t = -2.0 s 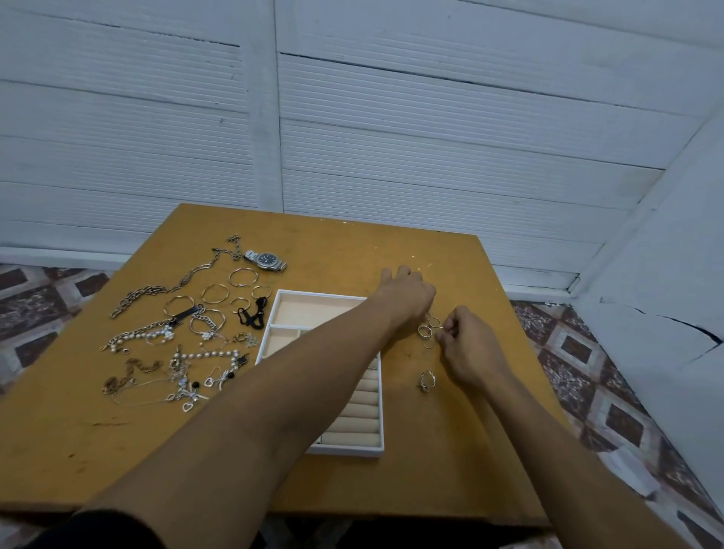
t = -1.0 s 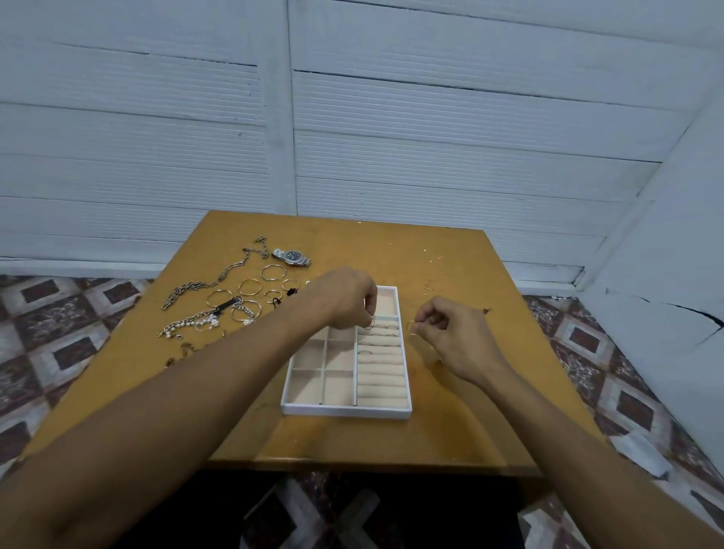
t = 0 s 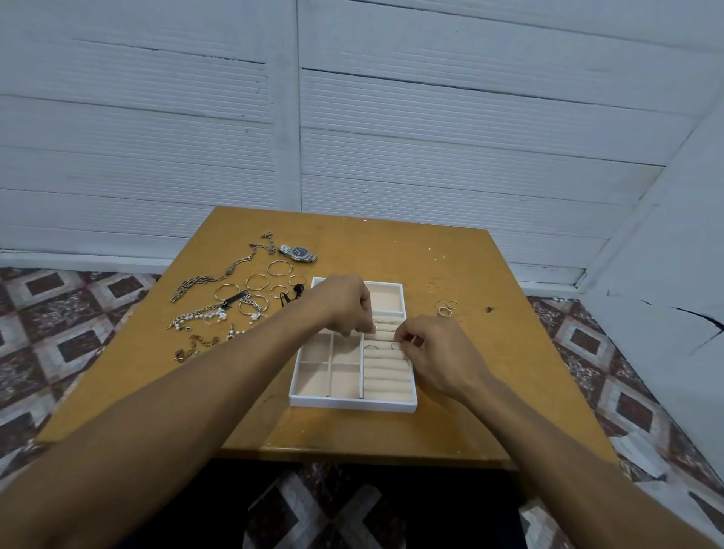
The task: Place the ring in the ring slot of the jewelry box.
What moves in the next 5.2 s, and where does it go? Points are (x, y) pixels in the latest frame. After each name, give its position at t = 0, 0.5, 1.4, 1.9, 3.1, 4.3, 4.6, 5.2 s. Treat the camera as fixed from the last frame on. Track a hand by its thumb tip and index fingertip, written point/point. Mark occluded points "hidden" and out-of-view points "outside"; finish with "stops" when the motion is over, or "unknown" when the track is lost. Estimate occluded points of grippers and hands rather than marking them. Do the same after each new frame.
thin gold ring: (370, 336) (374, 335) (383, 333) (386, 331) (384, 334) hidden hidden hidden
chunky silver ring: (450, 352) (450, 352) (450, 352) (450, 352) (450, 352) (450, 352) (450, 352) (412, 335)
left hand: (374, 329)/(365, 325) (369, 327)/(364, 330) (376, 326)/(378, 326) (377, 328)/(383, 328) (379, 326)/(385, 324) (385, 341)/(400, 336) (433, 335)/(435, 324) (465, 346)/(455, 341)
right hand: (404, 339)/(395, 339) (409, 332)/(400, 334) (418, 334)/(407, 334) (419, 335)/(408, 336) (417, 342)/(399, 338) (466, 316)/(447, 309) (480, 325)/(462, 315) (479, 332)/(467, 329)

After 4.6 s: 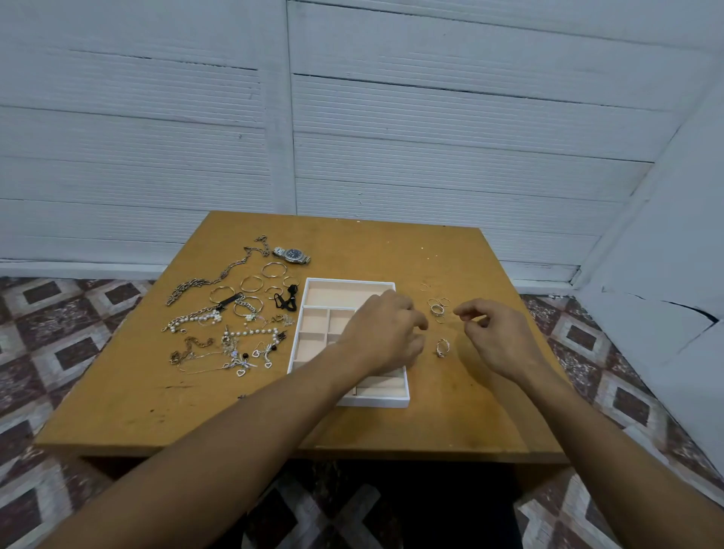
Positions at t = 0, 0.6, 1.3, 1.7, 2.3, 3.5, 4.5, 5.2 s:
chunky silver ring: (442, 348) (403, 331) (357, 312) (351, 317) hidden (360, 330) (364, 341) (365, 348)
silver ring with stone: (437, 309) (437, 309) (434, 308) (419, 312) (410, 320) (403, 336) (399, 340) (400, 342)
left hand: (423, 331)/(426, 320) (455, 341)/(446, 337) (349, 309)/(366, 315) (345, 323)/(353, 325) (360, 303)/(346, 322) (355, 322)/(361, 324) (366, 332)/(369, 325) (366, 336)/(369, 332)
right hand: (471, 320)/(452, 311) (470, 328)/(458, 325) (431, 305)/(438, 307) (416, 313)/(420, 315) (410, 320)/(412, 324) (412, 338)/(406, 332) stops

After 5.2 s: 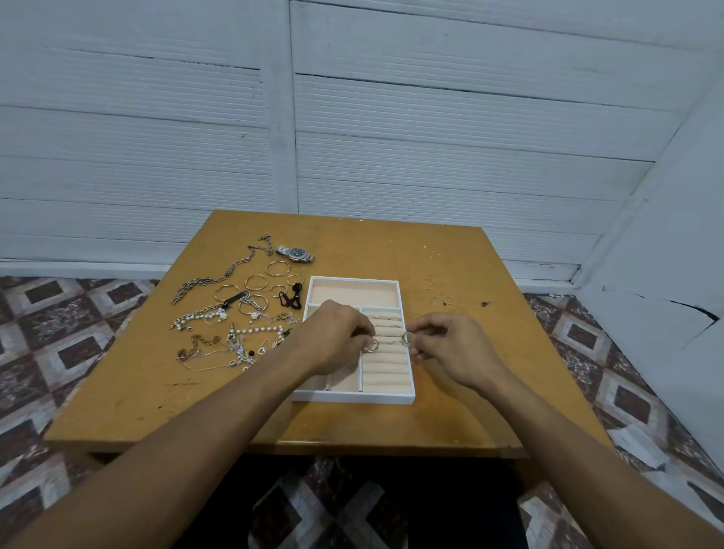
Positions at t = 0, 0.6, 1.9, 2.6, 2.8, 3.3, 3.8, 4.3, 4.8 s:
silver ring with stone: (405, 340) (408, 339) (391, 351) stops
thin gold ring: hidden hidden hidden hidden hidden hidden (440, 301) (387, 327) (373, 355)
thin gold ring: hidden hidden hidden hidden hidden (445, 301) (446, 302) (418, 332) (391, 354)
left hand: (372, 333)/(374, 330) (374, 342)/(373, 337) (347, 329)/(355, 330) (390, 315)/(394, 310) (419, 305)/(418, 299) (439, 295)/(435, 288) (442, 298)/(437, 294) (389, 330)/(384, 320) (371, 356)/(370, 351)
right hand: (415, 338)/(408, 334) (417, 337)/(410, 333) (396, 347)/(385, 342) (433, 331)/(420, 322) (442, 323)/(441, 314) (440, 316)/(444, 313) (446, 316)/(447, 315) (423, 335)/(421, 333) (395, 351)/(390, 350)

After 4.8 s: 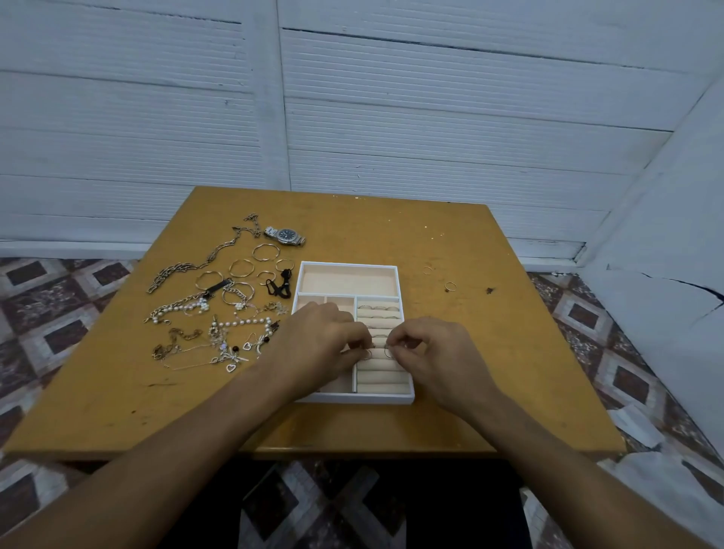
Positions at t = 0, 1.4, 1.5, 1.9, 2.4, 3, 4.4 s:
left hand: (366, 354)/(365, 348) (352, 366)/(369, 357) (353, 362)/(370, 353) (360, 316)/(370, 304) (373, 302)/(384, 292) (404, 283)/(405, 277) (435, 266)/(434, 267)
right hand: (393, 347)/(388, 346) (394, 347)/(392, 348) (392, 348)/(392, 350) (397, 355)/(391, 349) (400, 355)/(395, 353) (419, 349)/(398, 337) (454, 283)/(452, 286)

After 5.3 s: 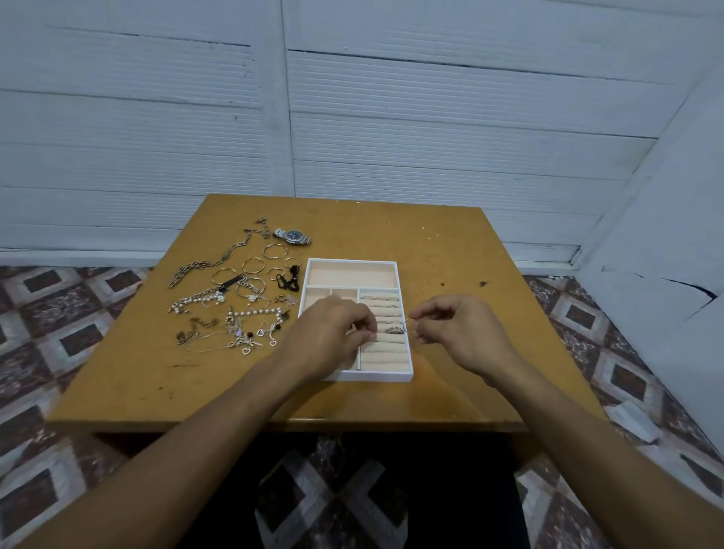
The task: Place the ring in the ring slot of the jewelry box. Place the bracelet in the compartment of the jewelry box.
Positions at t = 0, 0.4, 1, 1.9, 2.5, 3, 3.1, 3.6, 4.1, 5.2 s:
thin gold ring: (411, 321) (405, 335) (407, 338) (392, 346) stops
thin gold hoop bracelet: (225, 277) (225, 277) (225, 277) (225, 277) (225, 277) (225, 277) (225, 277) hidden hidden (234, 253)
thin gold hoop bracelet: (276, 251) (276, 251) (276, 251) (276, 251) (276, 251) (276, 251) (276, 251) (276, 251) (271, 251) (319, 225)
left hand: (376, 331)/(375, 330) (374, 339)/(373, 336) (360, 345)/(379, 337) (341, 354)/(348, 343) (340, 355)/(344, 343) (339, 347)/(345, 337) (335, 340)/(341, 329) (259, 273)/(260, 261) (225, 266)/(225, 255) (228, 241)/(234, 240)
right hand: (419, 324)/(412, 319) (420, 334)/(410, 329) (423, 336)/(412, 333) (397, 339)/(389, 336) (407, 357)/(388, 348) (411, 331)/(390, 318) (403, 326)/(383, 309) (316, 282)/(307, 270) (272, 252)/(275, 249) (317, 225)/(318, 236)

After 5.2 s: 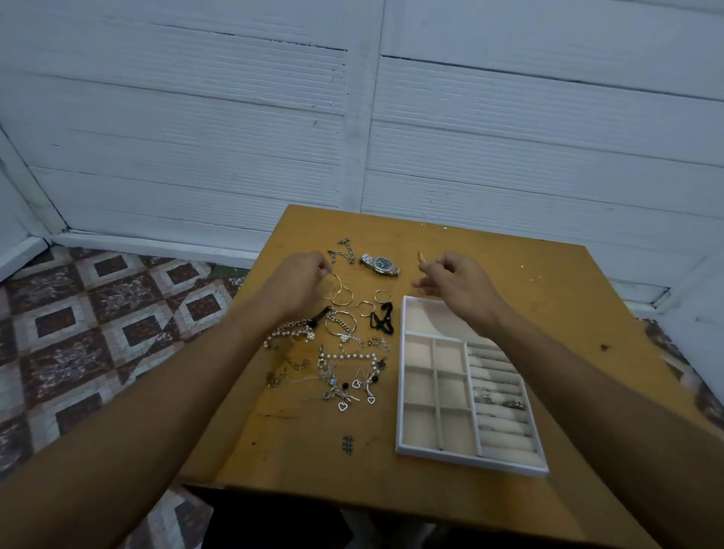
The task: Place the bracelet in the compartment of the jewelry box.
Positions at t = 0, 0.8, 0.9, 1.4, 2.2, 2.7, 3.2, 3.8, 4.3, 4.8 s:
thin gold hoop bracelet: (329, 285) (473, 314) (475, 319) (467, 326) (463, 323) (466, 325) (474, 328) (491, 335) stops
thin gold hoop bracelet: (422, 261) (504, 333) (505, 332) (501, 330) (481, 328) (483, 333) stops
left hand: (324, 272)/(328, 269) (457, 295)/(456, 303) (460, 300)/(459, 307) (454, 310)/(454, 317) (452, 308)/(453, 314) (455, 310)/(458, 312) (456, 312)/(462, 316) (473, 317)/(482, 327) (460, 291)/(456, 294) (349, 293)/(347, 278)
right hand: (424, 263)/(421, 275) (505, 325)/(507, 308) (511, 325)/(508, 307) (527, 323)/(515, 321) (497, 310)/(485, 311) (504, 318)/(489, 319) (506, 312)/(497, 312) (517, 317)/(513, 319) (501, 310)/(495, 308) (387, 303)/(380, 292)

